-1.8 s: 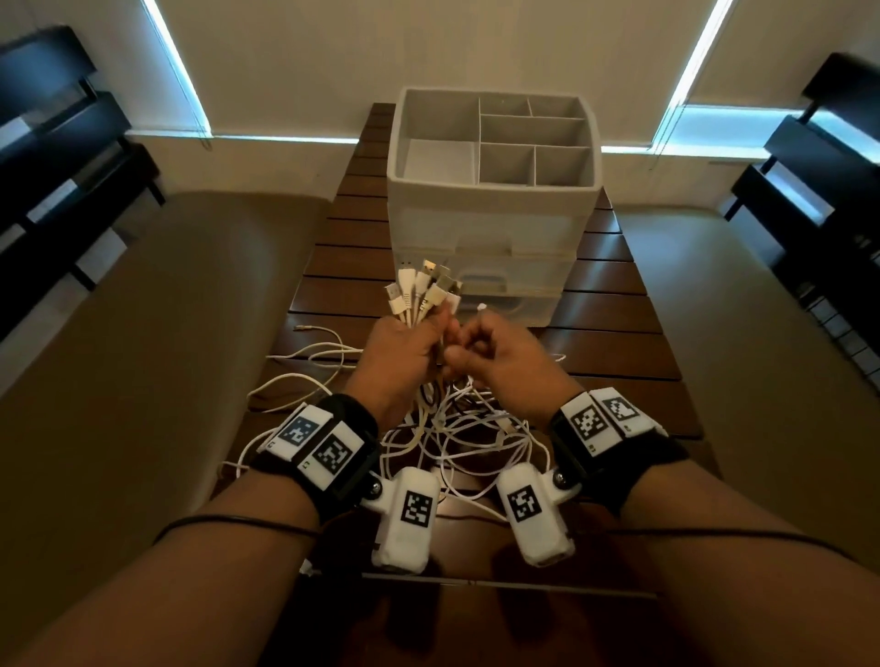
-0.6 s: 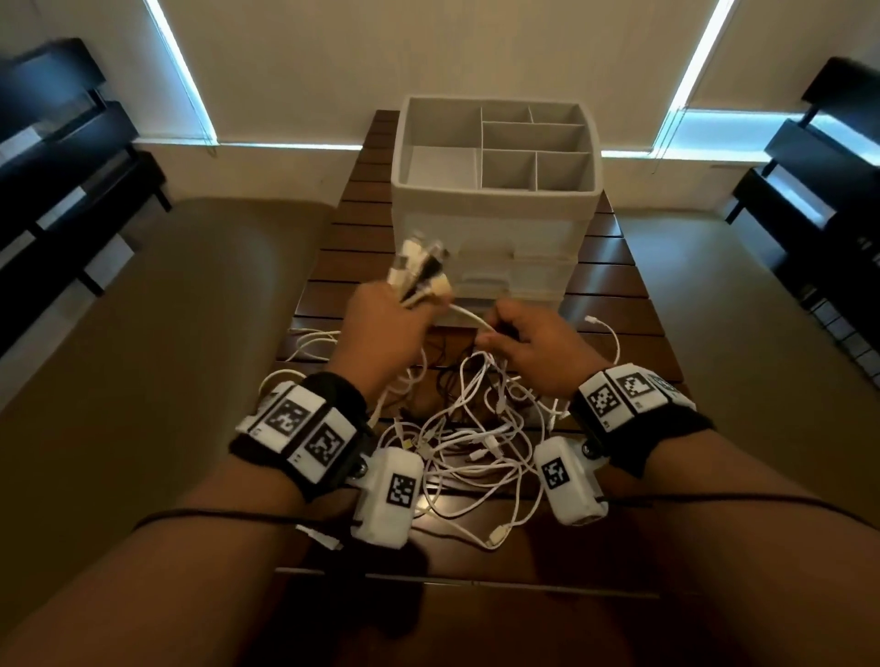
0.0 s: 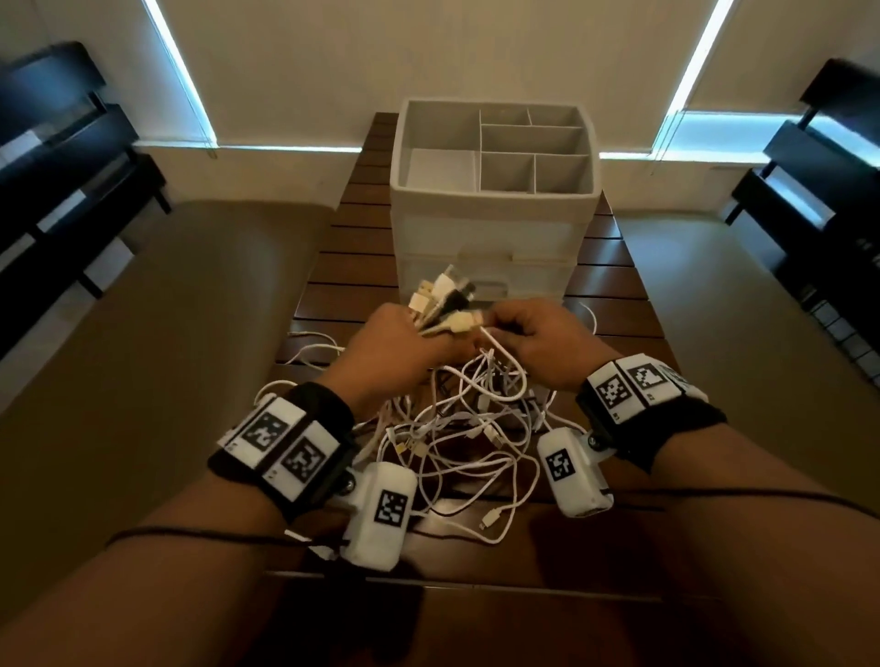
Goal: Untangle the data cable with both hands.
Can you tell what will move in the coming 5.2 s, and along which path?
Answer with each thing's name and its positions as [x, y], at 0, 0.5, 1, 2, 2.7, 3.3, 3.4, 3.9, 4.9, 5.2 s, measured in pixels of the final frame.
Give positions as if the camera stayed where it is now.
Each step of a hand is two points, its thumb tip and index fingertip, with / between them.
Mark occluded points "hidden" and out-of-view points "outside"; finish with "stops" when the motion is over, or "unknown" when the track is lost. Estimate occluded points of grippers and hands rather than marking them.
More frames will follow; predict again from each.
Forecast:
bundle of USB cables: [440, 305] [435, 291] [376, 267] [392, 323] [409, 286] [422, 299] [421, 298] [378, 269] [321, 168] [418, 285]
tangle of white cables: [467, 433] [462, 437] [463, 448] [451, 443] [466, 437] [459, 434] [461, 433] [452, 443] [454, 453] [454, 453]
white USB cable: hidden hidden hidden hidden [483, 341] [454, 322] [455, 322] [429, 340] [410, 313] [422, 351]
left hand: [477, 332]/[461, 351] [446, 324]/[427, 335] [403, 304]/[373, 311] [412, 340]/[396, 365] [453, 316]/[446, 315] [461, 346]/[462, 340] [456, 333]/[456, 340] [402, 277]/[411, 304] [362, 182]/[353, 192] [449, 312]/[420, 325]
right hand: [479, 331]/[476, 342] [472, 350]/[474, 351] [478, 358]/[475, 297] [464, 452]/[478, 426] [481, 322]/[488, 316] [457, 321]/[467, 313] [459, 314]/[464, 316] [435, 350]/[436, 358] [452, 318]/[456, 330] [437, 323]/[433, 330]

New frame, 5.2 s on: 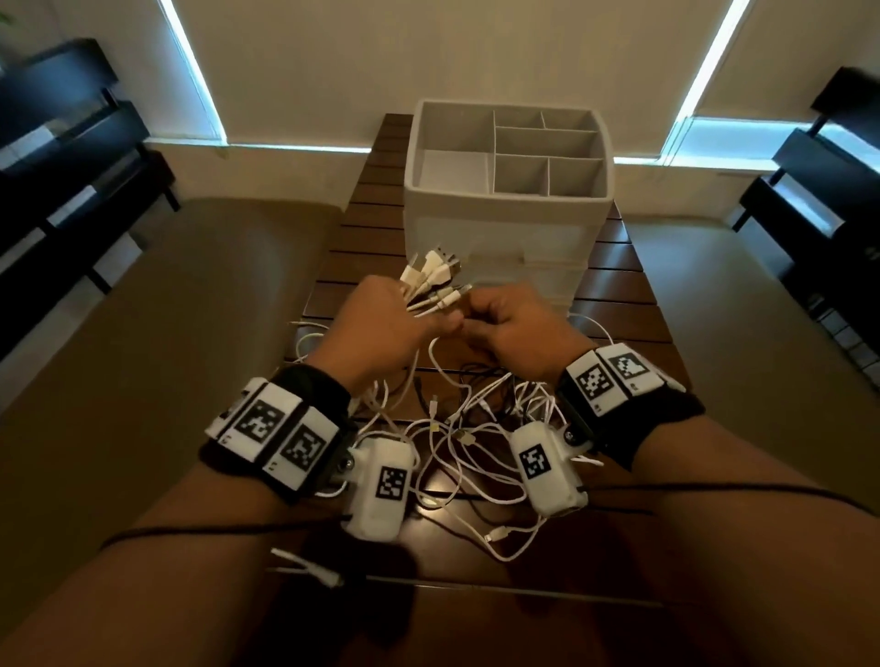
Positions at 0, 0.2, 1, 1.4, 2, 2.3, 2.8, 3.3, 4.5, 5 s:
bundle of USB cables: [432, 285] [365, 234] [374, 259] [419, 283] [408, 280] [343, 247] [406, 277] [319, 222] hidden [320, 280]
tangle of white cables: [478, 454] [478, 454] [478, 454] [478, 454] [478, 454] [478, 454] [453, 437] [481, 442] [466, 451] [466, 443]
white USB cable: [435, 351] [439, 300] [429, 357] [430, 354] [429, 350] [417, 301] [468, 371] [409, 324] hidden hidden
left hand: [463, 313]/[433, 325] [392, 262]/[374, 271] [406, 278]/[397, 299] [466, 320]/[428, 327] [450, 313]/[411, 333] [365, 278]/[344, 288] [436, 311]/[402, 325] [341, 244]/[315, 258] unknown
right hand: [450, 324]/[446, 330] [469, 319]/[475, 330] [455, 313]/[457, 326] [442, 306]/[435, 317] [432, 299]/[442, 318] [450, 323]/[452, 335] [425, 313]/[415, 316] [477, 380]/[484, 380] [473, 418]/[472, 424] [477, 411]/[488, 412]

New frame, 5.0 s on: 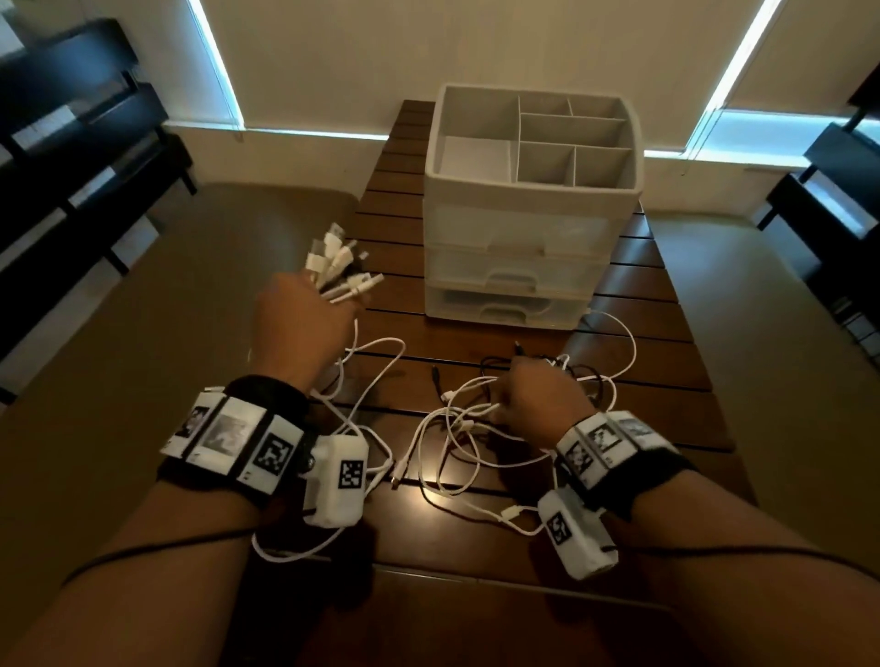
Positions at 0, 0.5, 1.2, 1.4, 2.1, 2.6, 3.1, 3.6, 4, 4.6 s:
bundle of USB cables: [338, 267] [362, 265] [402, 269] [440, 275] [403, 245] [334, 188] [455, 279] [350, 231] [473, 296] [323, 178]
tangle of white cables: [481, 437] [478, 437] [495, 422] [500, 422] [477, 420] [502, 430] [520, 416] [548, 420] [526, 426] [547, 427]
white USB cable: hidden hidden [496, 325] [502, 311] [452, 340] [444, 352] [478, 366] [442, 311] [489, 330] [442, 287]
left hand: [366, 289]/[348, 298] [400, 284]/[385, 298] [428, 286]/[410, 314] [479, 307]/[446, 328] [426, 256]/[431, 286] [364, 203]/[356, 244] [459, 301]/[450, 322] [374, 242]/[351, 259] [488, 329]/[468, 335] [359, 181]/[341, 208]
right hand: [491, 405]/[502, 407] [478, 424]/[478, 422] [501, 342]/[498, 349] [503, 325]/[503, 325] [462, 386]/[472, 393] [496, 372]/[504, 396] [474, 302]/[479, 328] [498, 355]/[502, 370] [473, 346]/[473, 355] [536, 383]/[534, 380]

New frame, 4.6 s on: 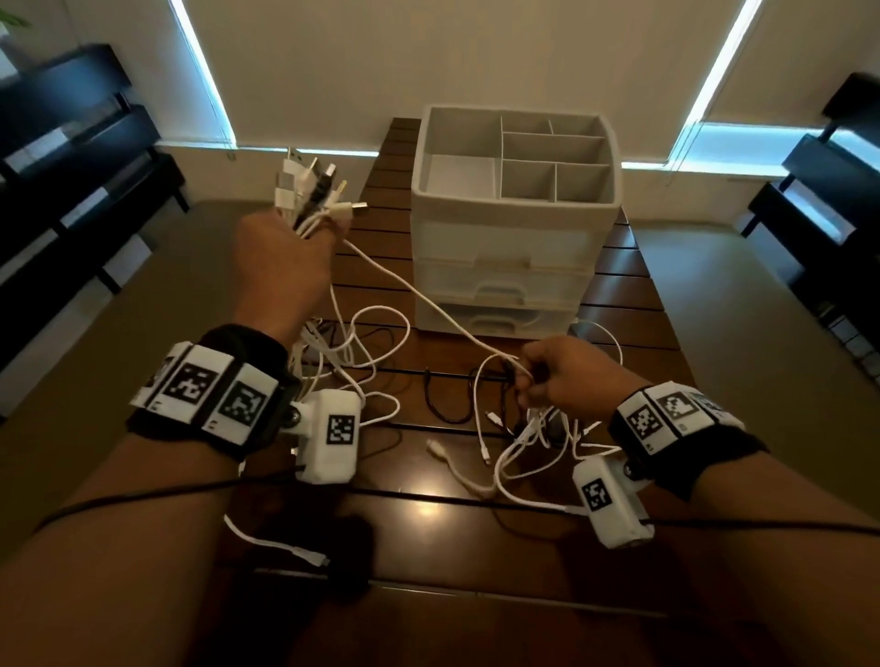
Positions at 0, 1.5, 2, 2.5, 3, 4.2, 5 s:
bundle of USB cables: [311, 199] [302, 176] [309, 283] [302, 243] [368, 282] [431, 280] [453, 301]
tangle of white cables: [536, 437] [519, 415] [519, 415] [519, 415] [519, 415] [490, 415] [484, 419]
white USB cable: [429, 303] [398, 303] hidden hidden hidden hidden hidden
left hand: [346, 202]/[329, 228] [342, 201]/[300, 238] [348, 311]/[316, 322] [325, 251]/[313, 296] [400, 290]/[374, 327] [435, 306]/[421, 327] [474, 329]/[471, 353]
right hand: [524, 394]/[522, 391] [526, 347]/[519, 334] [537, 356]/[528, 344] [554, 388]/[526, 371] [612, 365]/[595, 361] [488, 335]/[501, 318] [486, 315]/[497, 305]

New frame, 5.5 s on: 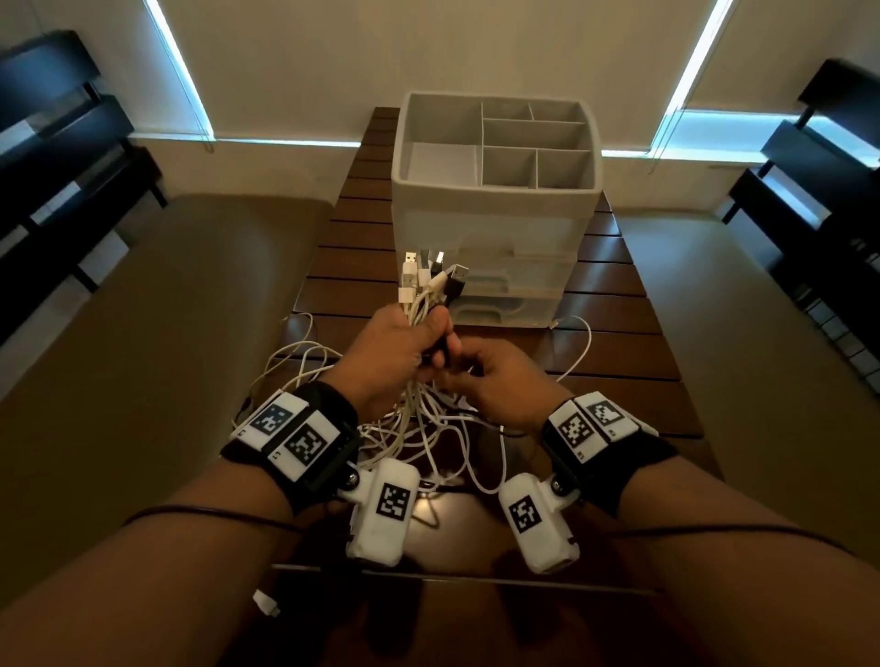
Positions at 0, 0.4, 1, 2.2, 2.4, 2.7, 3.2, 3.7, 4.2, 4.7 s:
bundle of USB cables: [428, 287] [350, 253] [399, 249] [330, 249] [347, 265] [372, 285] [414, 292] [403, 281] [413, 284] [384, 255]
tangle of white cables: [447, 433] [450, 407] [467, 414] stops
black USB cable: [445, 344] [431, 343] [444, 338] [341, 386] [332, 396] hidden hidden hidden hidden hidden
black USB cable: [446, 384] [446, 384] [446, 384] [446, 384] [446, 384] [470, 347] [477, 350] [495, 337] [461, 345] [427, 339]
left hand: [443, 309]/[453, 334] [368, 255]/[385, 280] [423, 270]/[418, 295] [358, 267]/[331, 296] [368, 297]/[340, 306] [394, 301]/[389, 331] [435, 311]/[422, 335] [439, 311]/[442, 320] [455, 312]/[448, 327] [412, 263]/[422, 307]
right hand: [436, 373]/[432, 370] [461, 372]/[468, 375] [463, 316]/[469, 323] [511, 348]/[503, 351] [537, 363]/[517, 358] [524, 364]/[520, 367] [506, 368]/[491, 360] [483, 312]/[475, 303] [448, 305]/[462, 289] [426, 373]/[432, 371]

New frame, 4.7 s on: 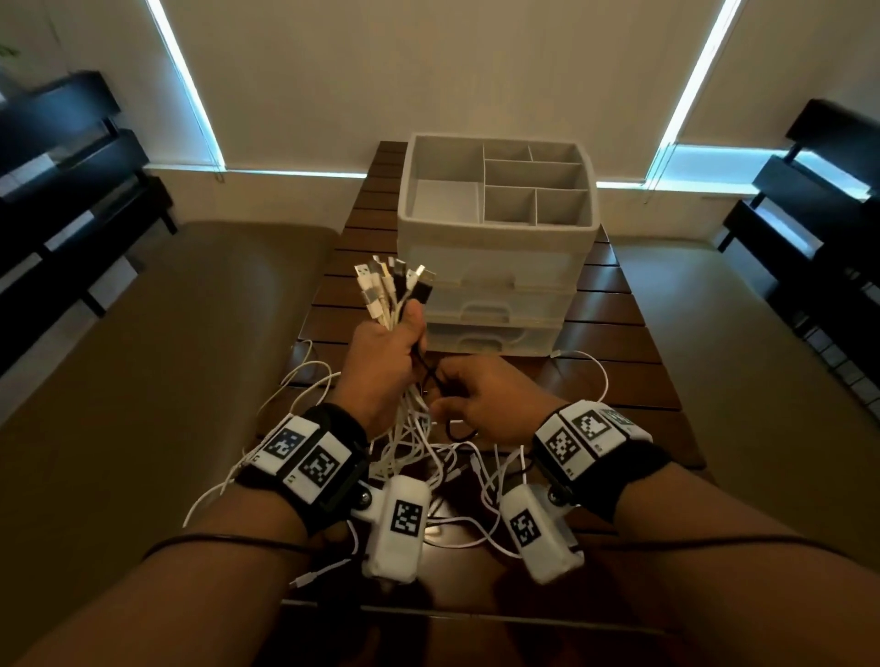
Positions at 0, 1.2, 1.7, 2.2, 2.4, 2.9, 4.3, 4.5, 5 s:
bundle of USB cables: [390, 290] [416, 302] [330, 248] [352, 225] [304, 150] [431, 309] [249, 212] [258, 200] [333, 241]
tangle of white cables: [470, 479] [458, 456] [454, 443] [454, 443] [454, 443] [454, 443] [454, 443] [482, 442] [491, 426]
black USB cable: [435, 382] [450, 371] [427, 326] [450, 314] [430, 316] [466, 346] [406, 290] [430, 254] [456, 293]
left hand: [417, 298]/[426, 340] [456, 323]/[440, 353] [371, 295]/[366, 294] [394, 286]/[359, 281] [368, 178]/[341, 210] [450, 358]/[429, 358] [308, 246]/[281, 255] [309, 235]/[284, 240] [409, 276]/[343, 274]
right hand: [429, 404]/[435, 402] [451, 310]/[456, 326] [479, 381]/[490, 390] [495, 363]/[500, 360] [494, 369]/[493, 375] [472, 360]/[474, 359] [507, 342]/[510, 361] [528, 301]/[518, 314] [515, 307]/[521, 307]

